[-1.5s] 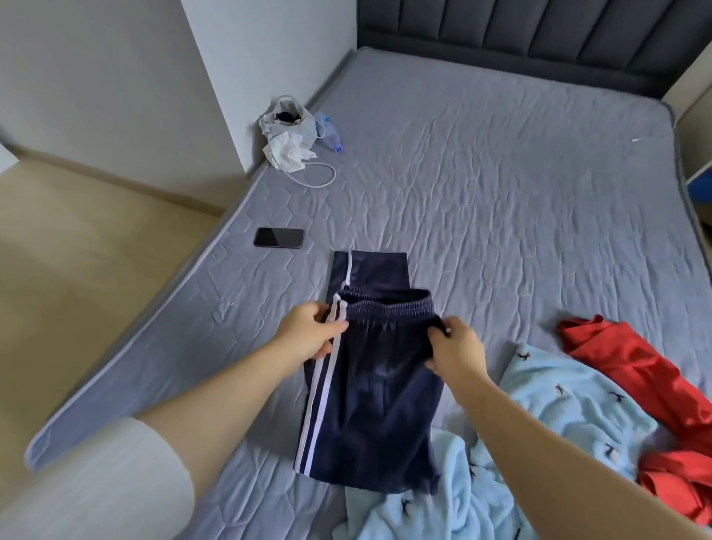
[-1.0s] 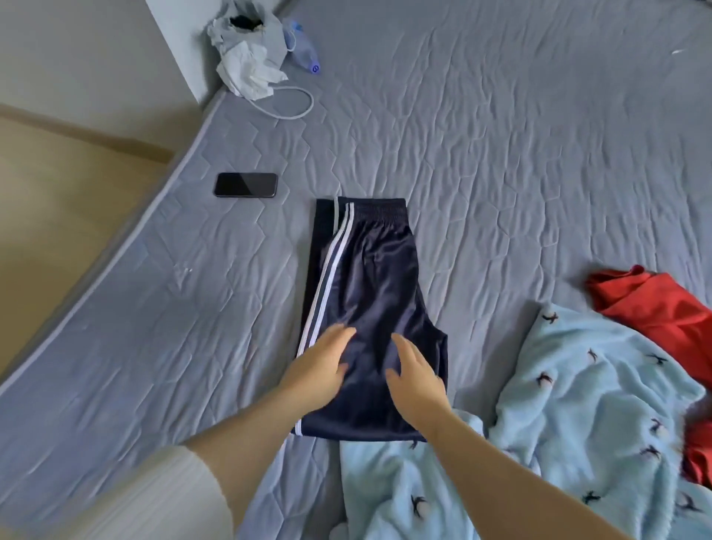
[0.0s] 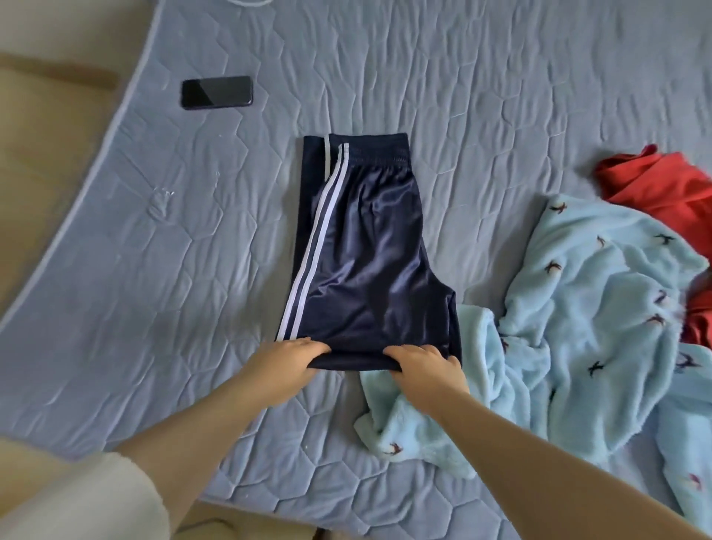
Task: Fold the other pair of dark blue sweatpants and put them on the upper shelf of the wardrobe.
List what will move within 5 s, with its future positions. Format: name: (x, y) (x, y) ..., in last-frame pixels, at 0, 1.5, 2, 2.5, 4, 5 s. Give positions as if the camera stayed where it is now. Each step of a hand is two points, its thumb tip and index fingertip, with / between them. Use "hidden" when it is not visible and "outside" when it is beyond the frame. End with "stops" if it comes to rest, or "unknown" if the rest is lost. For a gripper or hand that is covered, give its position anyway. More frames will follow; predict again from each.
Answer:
dark blue sweatpants with white stripes: (369, 262) (317, 359) (331, 354) (334, 339) (169, 422) hidden
left hand: (312, 355)/(333, 343) (293, 256)/(310, 241) (283, 328)/(269, 311) (299, 324)/(271, 302) (59, 416)/(114, 384) unknown
right hand: (391, 361)/(383, 344) (379, 303)/(395, 283) (397, 349)/(403, 341) (388, 330)/(423, 330) (245, 403)/(249, 392) unknown

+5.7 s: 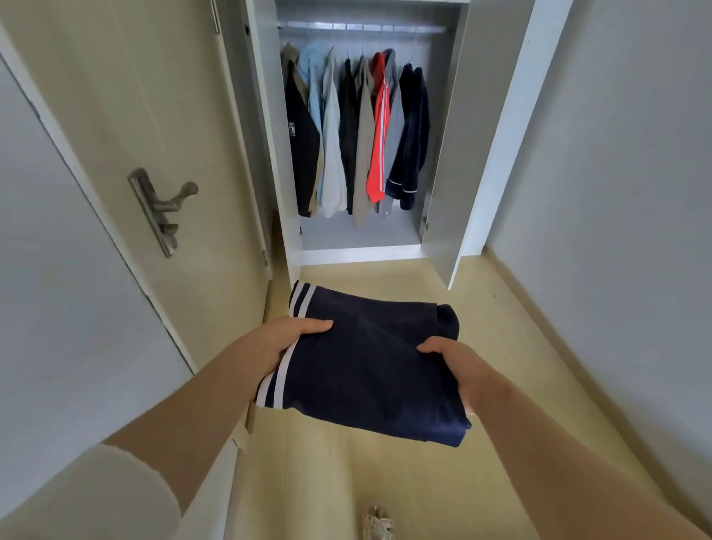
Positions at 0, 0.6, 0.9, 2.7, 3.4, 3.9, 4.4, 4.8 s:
dark blue sweatpants with white stripes: (367, 362) (374, 167) (359, 127) outside outside outside outside outside
left hand: (336, 329)/(333, 332) (347, 141)/(345, 153) (334, 101)/(334, 113) outside outside unknown
right hand: (412, 347)/(408, 349) (403, 148)/(399, 153) (383, 110)/(380, 115) outside outside outside outside outside

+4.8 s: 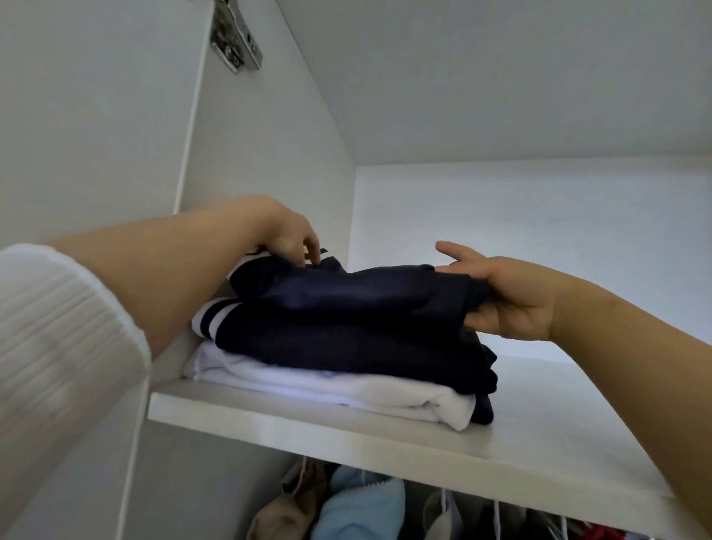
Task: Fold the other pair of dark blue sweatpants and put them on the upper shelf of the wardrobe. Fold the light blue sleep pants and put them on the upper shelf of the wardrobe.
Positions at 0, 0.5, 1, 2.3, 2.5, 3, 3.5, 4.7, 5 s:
dark blue sweatpants with white stripes: (362, 292) (373, 302) (372, 303) hidden hidden hidden hidden hidden hidden
left hand: (299, 269)/(313, 263) (334, 297)/(335, 306) (327, 264)/(324, 271) unknown
right hand: (434, 280)/(426, 249) (430, 298)/(431, 301) (451, 301)/(448, 308) unknown

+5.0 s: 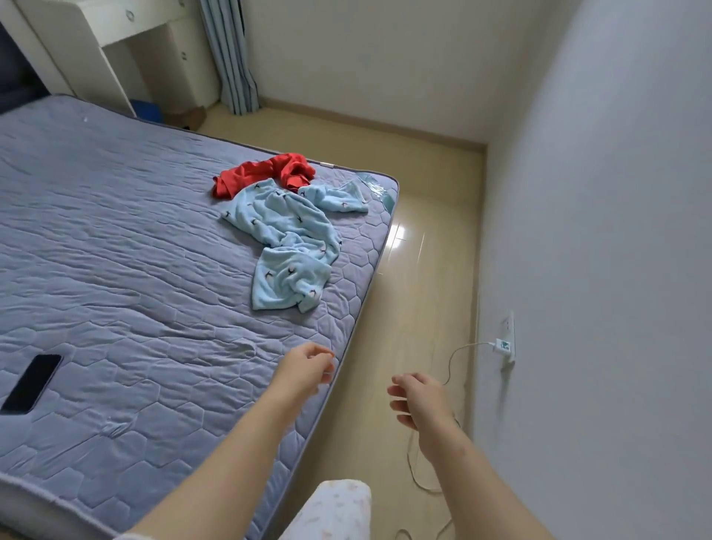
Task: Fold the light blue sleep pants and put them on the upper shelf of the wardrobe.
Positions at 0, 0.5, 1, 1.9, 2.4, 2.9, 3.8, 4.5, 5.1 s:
light blue fleece sleep pants: (291, 237) (291, 237) (291, 237) (291, 237) (294, 223) (296, 189) (289, 121) outside (222, 53)
left hand: (325, 355)/(335, 356) (328, 214)/(335, 214) (295, 191)/(301, 189) (297, 232)/(284, 238) (299, 235)/(291, 240) (301, 194)/(300, 194) (260, 33)/(243, 37) outside outside
right hand: (395, 380)/(392, 383) (378, 227)/(375, 225) (341, 190)/(339, 191) (321, 210)/(324, 211) (308, 210)/(308, 205) (325, 178)/(321, 171) (256, 28)/(255, 23) outside outside

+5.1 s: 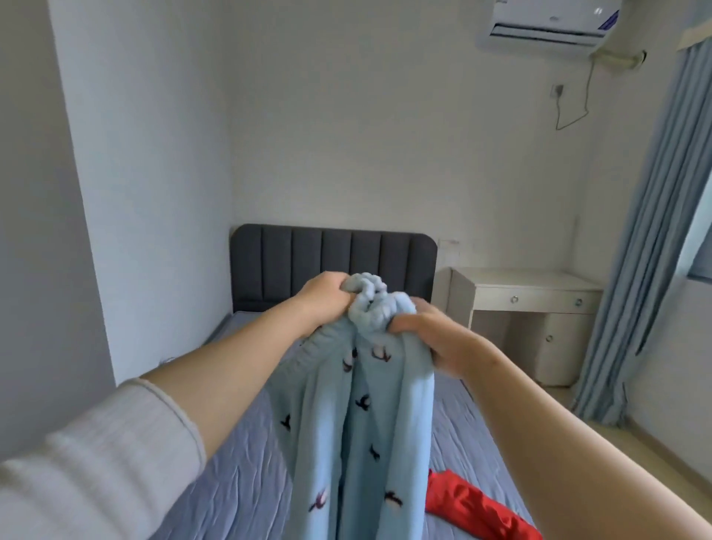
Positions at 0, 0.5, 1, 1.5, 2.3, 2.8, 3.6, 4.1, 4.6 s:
light blue fleece sleep pants: (362, 423) (389, 404) (366, 309) (347, 346) outside outside outside outside outside
left hand: (370, 291)/(364, 304) (382, 341)/(388, 327) (340, 125)/(345, 140) (357, 205)/(337, 206) outside (293, 488)/(298, 505) outside/(359, 530) outside/(329, 504) (307, 450)/(298, 437)
right hand: (386, 329)/(376, 316) (411, 277)/(405, 277) (427, 145)/(427, 140) (413, 210)/(410, 213) (439, 514)/(434, 523) (442, 516)/(435, 509) outside outside/(383, 506) (359, 467)/(385, 436)

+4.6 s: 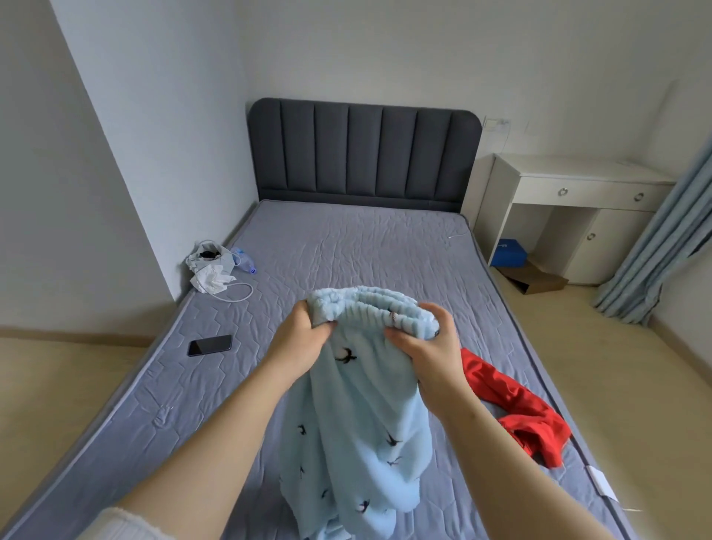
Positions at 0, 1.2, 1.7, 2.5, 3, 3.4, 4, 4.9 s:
light blue fleece sleep pants: (358, 418) (368, 211) (338, 200) (350, 211) (351, 165) (370, 328) (368, 445) (356, 403)
left hand: (334, 315)/(325, 303) outside outside (286, 27)/(303, 23) outside (302, 227)/(315, 224) (316, 413)/(321, 407) (325, 363)/(314, 352)
right hand: (387, 333)/(415, 306) outside outside (444, 36)/(439, 32) outside (396, 255)/(403, 249) (401, 445)/(397, 436) (378, 365)/(395, 353)

